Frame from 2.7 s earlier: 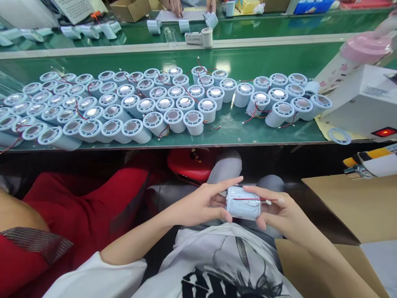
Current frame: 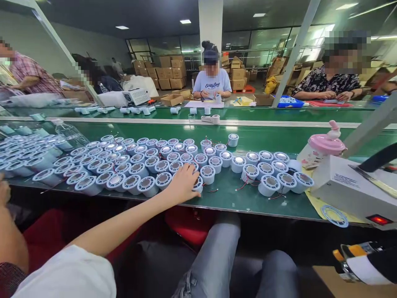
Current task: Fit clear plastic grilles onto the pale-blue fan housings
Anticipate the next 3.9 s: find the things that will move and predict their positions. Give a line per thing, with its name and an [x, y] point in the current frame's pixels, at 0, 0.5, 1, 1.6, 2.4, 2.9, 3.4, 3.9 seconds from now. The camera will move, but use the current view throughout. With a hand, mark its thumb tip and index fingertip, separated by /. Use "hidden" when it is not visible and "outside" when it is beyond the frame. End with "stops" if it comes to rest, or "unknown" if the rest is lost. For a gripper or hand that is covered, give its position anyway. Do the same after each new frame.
pale-blue fan housing: [197, 184] [227, 231] [244, 255] [251, 254] [258, 265] [261, 269] [263, 272] [263, 277]
clear plastic grille: hidden hidden [267, 254] [264, 263] [274, 274] [277, 278] [279, 284] [281, 290]
left hand: [201, 195]/[198, 182] [229, 209]/[240, 231] [253, 261]/[257, 261] [253, 290]/[262, 246] outside/[268, 246] outside/[271, 252] outside/[272, 255] outside/[274, 264]

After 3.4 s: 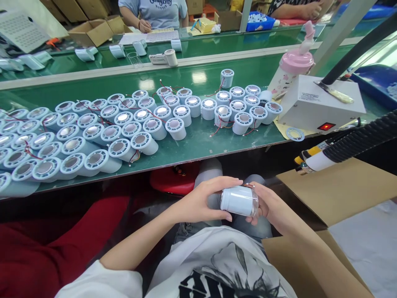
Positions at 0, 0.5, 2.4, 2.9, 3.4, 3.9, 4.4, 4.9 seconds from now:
pale-blue fan housing: [237, 200] [238, 203] hidden [224, 75] stops
clear plastic grille: [251, 203] [252, 205] hidden [223, 82] stops
pale-blue fan housing: [176, 128] [176, 128] [176, 128] [171, 127] [203, 158] [221, 183] [231, 185] [233, 192]
clear plastic grille: hidden hidden hidden hidden [253, 200] [241, 186] [242, 187] [246, 194]
right hand: [250, 184]/[243, 194] [248, 184]/[245, 216] unknown

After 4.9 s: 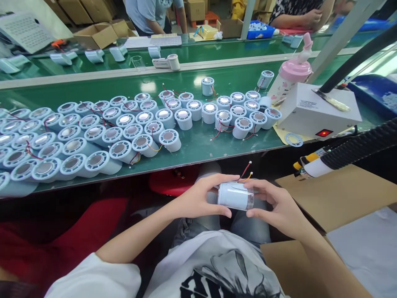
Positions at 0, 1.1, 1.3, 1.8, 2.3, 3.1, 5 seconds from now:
pale-blue fan housing: [233, 196] [236, 201] [234, 201] [271, 186] [265, 179] [255, 207] hidden
clear plastic grille: [246, 199] [250, 204] [248, 204] [287, 198] [285, 191] [280, 213] hidden
pale-blue fan housing: [184, 118] [184, 118] [184, 118] [184, 118] [184, 118] [184, 118] [204, 125]
left hand: [234, 220]/[240, 178] [229, 226]/[243, 184] [228, 227]/[242, 184] [278, 195]/[285, 166] [281, 189]/[286, 167] [264, 229]/[271, 185] [207, 126]/[204, 123]
right hand: [246, 213]/[244, 189] [251, 186]/[246, 201] [250, 183]/[241, 203] [290, 186]/[274, 186] [286, 177]/[271, 180] [272, 228]/[276, 200] [355, 207]/[323, 188]

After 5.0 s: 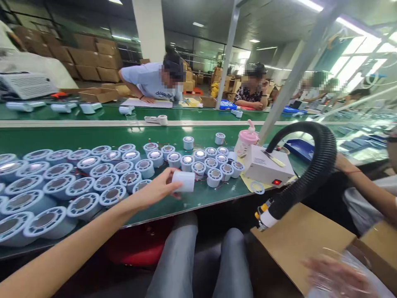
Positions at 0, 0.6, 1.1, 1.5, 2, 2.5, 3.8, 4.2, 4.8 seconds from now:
pale-blue fan housing: [183, 181] [211, 257] [201, 274] [204, 278] [205, 273] [211, 261] [220, 271] [223, 279] [257, 237]
clear plastic grille: [329, 273] [233, 265] [232, 271] [229, 268] [226, 272] [226, 270] [232, 277] [237, 284] [266, 250]
left hand: [185, 183]/[184, 178] [220, 254]/[221, 249] [205, 217]/[212, 270] [219, 275]/[221, 274] [216, 267]/[220, 273] [221, 271]/[222, 248] [220, 288]/[226, 247] outside/[230, 253] [260, 244]/[260, 222]
right hand: [314, 266]/[290, 244] [226, 276]/[226, 274] [232, 286]/[220, 258] [229, 280]/[220, 272] [230, 286]/[218, 284] [227, 273]/[224, 273] [235, 293]/[227, 265] outside/[233, 267] [258, 259]/[270, 243]

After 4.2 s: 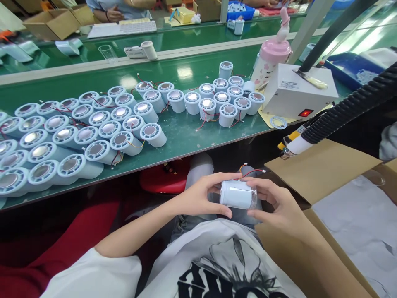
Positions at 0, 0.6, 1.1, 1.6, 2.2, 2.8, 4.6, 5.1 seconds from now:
pale-blue fan housing: [236, 195] [268, 164] [256, 172] [246, 194] [245, 196] [245, 198] outside [215, 63]
clear plastic grille: [249, 197] [276, 173] [267, 178] [260, 200] [260, 200] [261, 203] [190, 17] [215, 70]
left hand: [232, 221]/[243, 176] [272, 168]/[272, 152] [254, 185]/[261, 157] [243, 219]/[263, 179] [242, 220]/[261, 180] [243, 221]/[260, 189] [198, 41]/[194, 44] [6, 96]/[9, 92]
right hand: [247, 213]/[246, 186] [267, 180]/[279, 168] [261, 190]/[268, 173] [259, 214]/[263, 185] [266, 202]/[257, 188] [266, 183]/[251, 209] unknown

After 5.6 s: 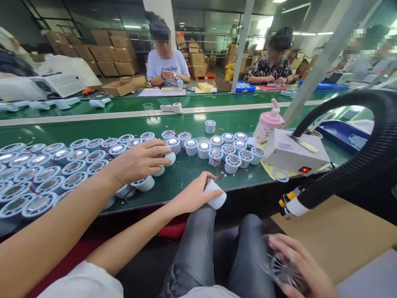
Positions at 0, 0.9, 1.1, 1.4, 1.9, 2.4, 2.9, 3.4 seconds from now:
pale-blue fan housing: [195, 198] [237, 242] [242, 243] [245, 245] [248, 254] [249, 256] [250, 259] [251, 260]
clear plastic grille: [282, 267] [252, 248] [255, 247] [258, 250] [263, 260] [265, 262] [266, 266] [268, 267]
right hand: [282, 273]/[272, 241] [259, 239]/[264, 261] [263, 237]/[270, 256] [259, 270]/[255, 246] [263, 276]/[260, 244] [267, 263]/[261, 244] [267, 245]/[259, 254] [265, 236]/[256, 280]

